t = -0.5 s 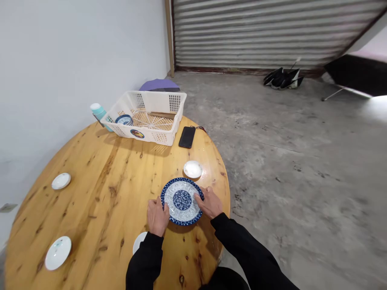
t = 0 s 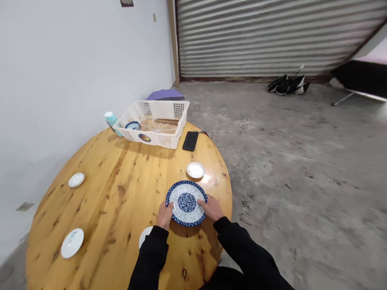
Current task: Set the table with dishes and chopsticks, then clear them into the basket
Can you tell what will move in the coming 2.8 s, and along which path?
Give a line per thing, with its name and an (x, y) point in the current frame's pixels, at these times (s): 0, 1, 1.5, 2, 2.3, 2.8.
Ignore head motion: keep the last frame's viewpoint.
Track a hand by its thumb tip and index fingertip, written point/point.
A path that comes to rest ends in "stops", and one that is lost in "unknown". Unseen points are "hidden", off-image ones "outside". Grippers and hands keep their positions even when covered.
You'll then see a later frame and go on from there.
blue and white patterned plate: (187, 203) (226, 276) (264, 273) (360, 235) (338, 206) (282, 143)
left hand: (175, 200)/(175, 201) (206, 265)/(208, 258) (244, 258)/(243, 256) (356, 221)/(337, 221) (337, 190)/(322, 197) (262, 128)/(264, 141)
right hand: (199, 200)/(199, 200) (245, 277)/(243, 272) (291, 279)/(284, 276) outside (367, 197)/(359, 205) (291, 134)/(293, 141)

